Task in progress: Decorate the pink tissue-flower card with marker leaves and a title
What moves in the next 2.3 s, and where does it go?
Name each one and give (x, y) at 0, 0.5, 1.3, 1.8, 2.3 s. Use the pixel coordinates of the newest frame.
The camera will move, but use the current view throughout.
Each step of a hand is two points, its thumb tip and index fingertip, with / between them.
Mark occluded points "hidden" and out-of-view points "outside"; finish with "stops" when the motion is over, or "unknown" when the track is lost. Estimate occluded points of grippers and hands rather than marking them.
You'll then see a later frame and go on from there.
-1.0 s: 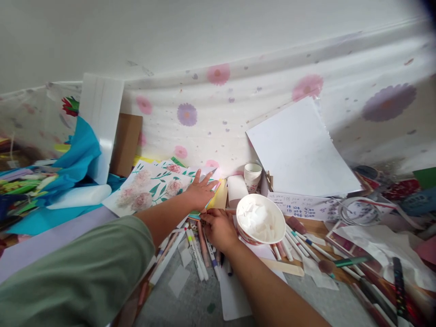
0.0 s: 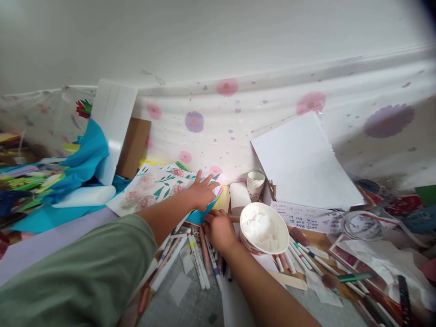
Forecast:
blue paper sheet: (198, 216) (199, 212) (196, 213) (197, 212) (338, 183)
left hand: (210, 206)/(216, 197) (209, 201)/(215, 191) (209, 198)/(214, 187) (208, 196)/(211, 188) unknown
right hand: (203, 224)/(204, 220) (199, 224)/(202, 216) (197, 212)/(199, 205) (205, 201)/(207, 198) outside

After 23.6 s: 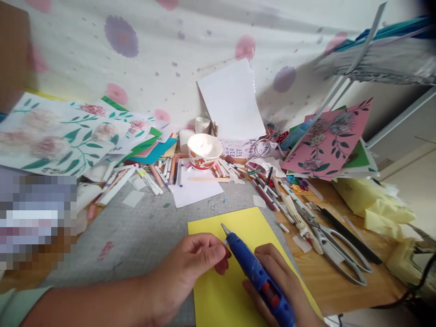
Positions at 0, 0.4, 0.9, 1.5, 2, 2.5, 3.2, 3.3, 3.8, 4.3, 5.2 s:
blue hot glue gun: (258, 276) (248, 275) (248, 276) (254, 274) (256, 276) (258, 260) (258, 255) (258, 255) (268, 242) (266, 242) (266, 246)
left hand: (227, 244)/(224, 263) (227, 241)/(222, 262) (226, 243)/(222, 262) (225, 240)/(222, 264) (224, 240)/(221, 261) (224, 242)/(222, 260) (223, 243)/(223, 261) (223, 245)/(222, 263) (226, 252)/(227, 264) outside (239, 235)/(231, 241)
right hand: (249, 281)/(244, 270) (246, 296)/(237, 272) (244, 303)/(235, 274) (248, 287)/(240, 276) (247, 278)/(243, 279) (243, 276)/(249, 278) (245, 273)/(240, 265) (245, 274)/(240, 261) (257, 260)/(247, 256) (256, 264)/(249, 254) (250, 266)/(245, 255)

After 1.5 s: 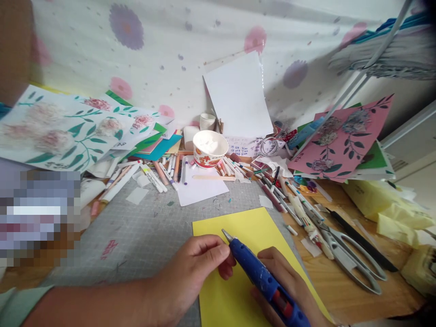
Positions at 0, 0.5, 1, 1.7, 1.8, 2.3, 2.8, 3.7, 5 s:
blue hot glue gun: (262, 278) (264, 280) (268, 265) (267, 259) (267, 258) (278, 246) (276, 246) (275, 250) hidden
left hand: (234, 243)/(230, 268) (232, 243)/(228, 264) (232, 244)/(229, 263) (232, 246)/(230, 265) (231, 247)/(229, 266) (235, 255)/(235, 267) outside (248, 238)/(239, 243) (232, 243)/(229, 246)
right hand: (255, 291)/(248, 280) (254, 283)/(251, 283) (252, 281)/(258, 282) (254, 278)/(248, 269) (254, 279)/(247, 264) (268, 265)/(255, 259) (266, 269)/(257, 257) (260, 271)/(252, 258) unknown

